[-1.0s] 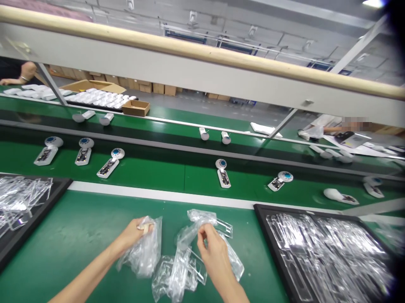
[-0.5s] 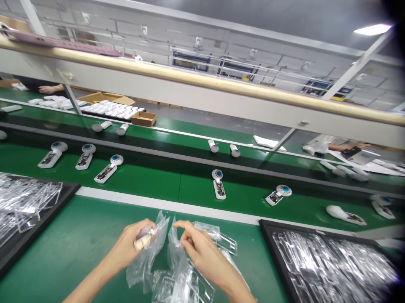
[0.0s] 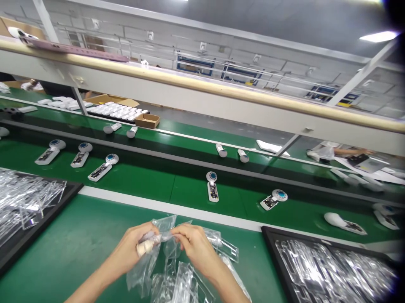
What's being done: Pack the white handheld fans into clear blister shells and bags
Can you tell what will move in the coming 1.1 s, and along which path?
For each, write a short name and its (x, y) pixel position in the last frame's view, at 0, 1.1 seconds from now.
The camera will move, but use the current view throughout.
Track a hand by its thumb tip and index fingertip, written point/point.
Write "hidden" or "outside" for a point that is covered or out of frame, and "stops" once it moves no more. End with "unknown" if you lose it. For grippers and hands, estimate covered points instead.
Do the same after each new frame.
bunch of clear plastic bags: (146, 259) (121, 251)
left hand: (158, 238)/(157, 243) (129, 223)/(125, 226)
right hand: (178, 233)/(168, 238) (189, 239)/(187, 249)

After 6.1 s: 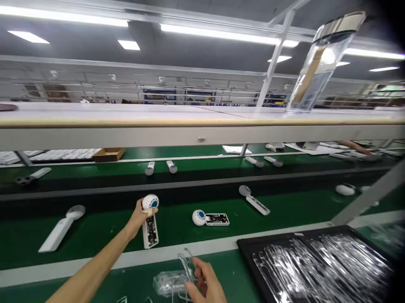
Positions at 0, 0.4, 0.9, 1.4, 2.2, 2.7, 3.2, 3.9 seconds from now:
white handheld fan: (150, 221) (144, 240) (138, 256) (143, 260) (126, 227) (106, 222) stops
white handheld fan: (210, 219) (210, 219) (210, 219) (210, 219) (210, 219) (157, 227) (158, 220) (155, 237)
clear plastic shell: (188, 268) (148, 255) (142, 273) (152, 282) (133, 238) (105, 229) stops
clear plastic shell: hidden hidden hidden hidden hidden (198, 293) (192, 266) (159, 256)
left hand: (157, 208)/(148, 198) (126, 229)/(134, 220) (113, 241)/(124, 240) (133, 260)/(146, 257) (133, 220)/(131, 223) (152, 219)/(145, 220) (145, 210)/(136, 204) (127, 238)/(134, 221)
right hand: (181, 270)/(185, 250) (133, 270)/(143, 240) (122, 301)/(131, 262) outside/(141, 268) (189, 278)/(184, 270) (212, 298)/(198, 294) (179, 277)/(179, 260) (145, 277)/(152, 243)

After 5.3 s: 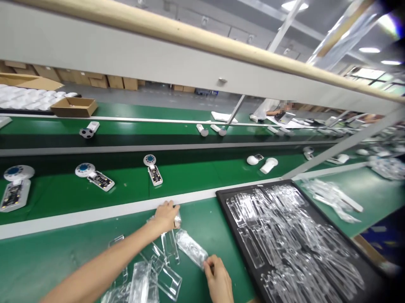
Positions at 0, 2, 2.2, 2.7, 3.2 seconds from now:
clear plastic bag: (172, 221) outside outside outside outside
clear plastic bag: (192, 248) outside outside outside outside
left hand: (177, 221)/(179, 208) outside/(107, 296) outside outside outside
right hand: (207, 261)/(207, 269) outside/(131, 262) (140, 300)/(136, 266) (129, 278)/(121, 293) (114, 263)/(114, 269)

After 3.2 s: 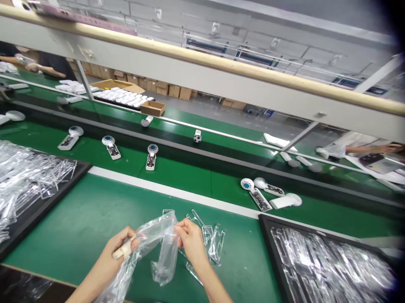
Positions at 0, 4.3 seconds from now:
white handheld fan: (268, 187) (227, 158)
left hand: (140, 237)/(132, 247) (224, 155)/(220, 146)
right hand: (177, 227)/(176, 231) (247, 201)/(248, 191)

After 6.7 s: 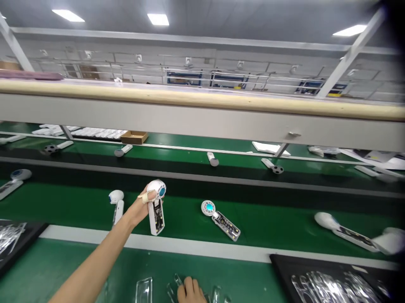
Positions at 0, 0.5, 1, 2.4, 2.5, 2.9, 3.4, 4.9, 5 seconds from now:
white handheld fan: (156, 206) (159, 257) (158, 260) (68, 249) stops
clear plastic shell: hidden (156, 288) (158, 301) (71, 259) stops
left hand: (156, 192)/(161, 186) (152, 222)/(165, 213) (163, 235)/(175, 222) outside outside (134, 302)/outside outside outside outside

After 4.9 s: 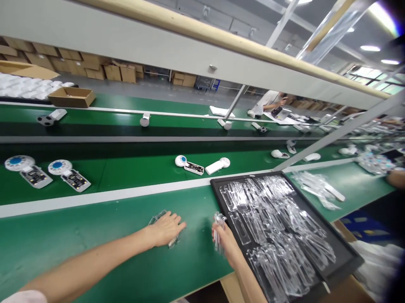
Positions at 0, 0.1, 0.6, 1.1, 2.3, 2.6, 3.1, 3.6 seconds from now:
white handheld fan: (190, 165) (190, 165) (190, 165) (190, 165) (162, 169) (155, 191) (120, 201) (121, 196)
bunch of clear plastic shells: (166, 229) (162, 228) (173, 223) (199, 213) (212, 210) stops
bunch of clear plastic shells: (219, 231) (210, 231) (176, 223) (199, 213) (212, 210) stops
clear plastic shell: hidden hidden hidden hidden (224, 200) (187, 204) (118, 209) (134, 205)
left hand: (175, 232)/(180, 232) (169, 229)/(173, 230) (179, 206)/(178, 207) (190, 193)/(184, 193) (156, 160)/(150, 159) (156, 167)/(151, 164) (144, 177)/(141, 173) (147, 189)/(153, 187)
right hand: (212, 222)/(212, 224) (204, 223)/(206, 225) (173, 219)/(181, 211) (196, 208)/(200, 201) (227, 202)/(222, 202) (195, 196)/(192, 189) (149, 208)/(154, 188) (158, 204)/(159, 188)

